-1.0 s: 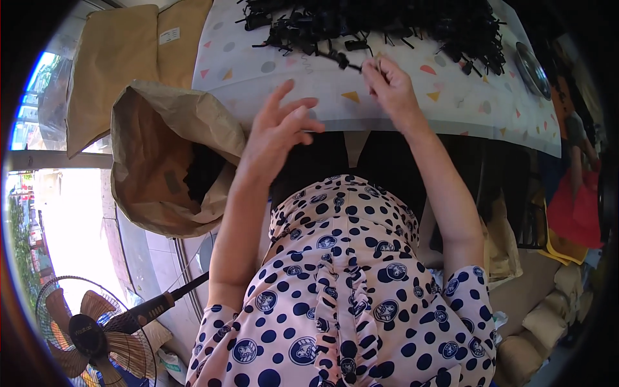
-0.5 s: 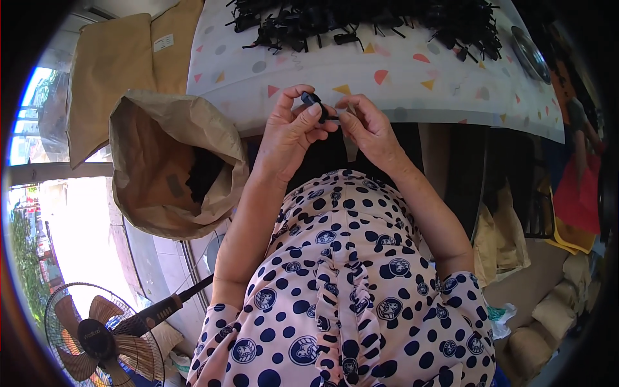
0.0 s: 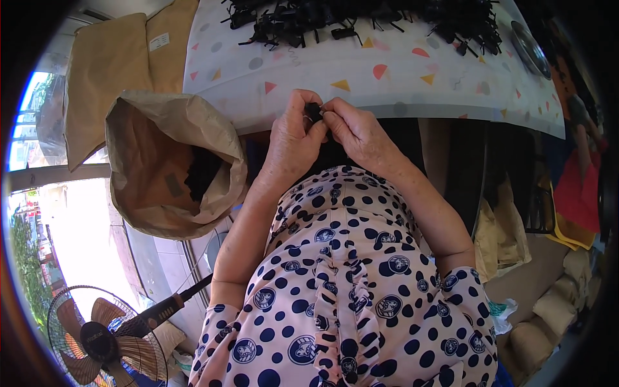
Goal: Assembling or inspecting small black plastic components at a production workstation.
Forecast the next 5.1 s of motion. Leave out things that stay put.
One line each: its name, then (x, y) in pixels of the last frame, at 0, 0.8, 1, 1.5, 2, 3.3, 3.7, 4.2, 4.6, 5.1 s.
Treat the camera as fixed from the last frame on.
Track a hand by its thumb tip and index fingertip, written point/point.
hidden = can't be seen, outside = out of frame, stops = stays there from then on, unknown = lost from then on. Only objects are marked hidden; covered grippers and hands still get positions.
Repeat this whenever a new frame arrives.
small black plastic component with stem: (312, 112) (303, 102) (319, 114) (325, 117) (317, 109) hidden hidden hidden hidden hidden
small black plastic component with stem: (343, 33) (343, 33) (343, 33) (343, 33) (343, 33) (338, 34) (313, 94) (307, 108) (308, 114) (301, 117)
thin metal trimming blade: hidden (355, 117) (353, 112) (350, 125) hidden hidden (327, 82) hidden hidden hidden
left hand: (322, 122)/(317, 104) (295, 101)/(298, 80) (310, 110)/(321, 88) (330, 130)/(335, 103) (317, 123)/(319, 96) (197, 148)/(191, 133) (328, 113)/(305, 74) (319, 117)/(312, 96) (316, 124)/(312, 107) (307, 124)/(302, 106)
right hand: (327, 115)/(323, 118) (337, 102)/(328, 99) (340, 103)/(329, 100) (330, 113)/(326, 113) (327, 109)/(311, 98) (340, 38)/(351, 31) (312, 87)/(313, 92) (325, 108)/(323, 114) (322, 118)/(321, 120) (312, 116)/(311, 116)

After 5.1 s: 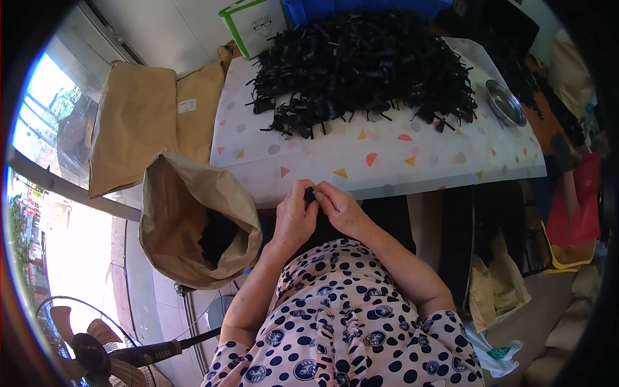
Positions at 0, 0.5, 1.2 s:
left hand: (313, 201)/(310, 186) (300, 188)/(306, 168) (313, 207)/(315, 182)
right hand: (318, 195)/(317, 195) (327, 181)/(323, 182) (323, 188)/(313, 189)

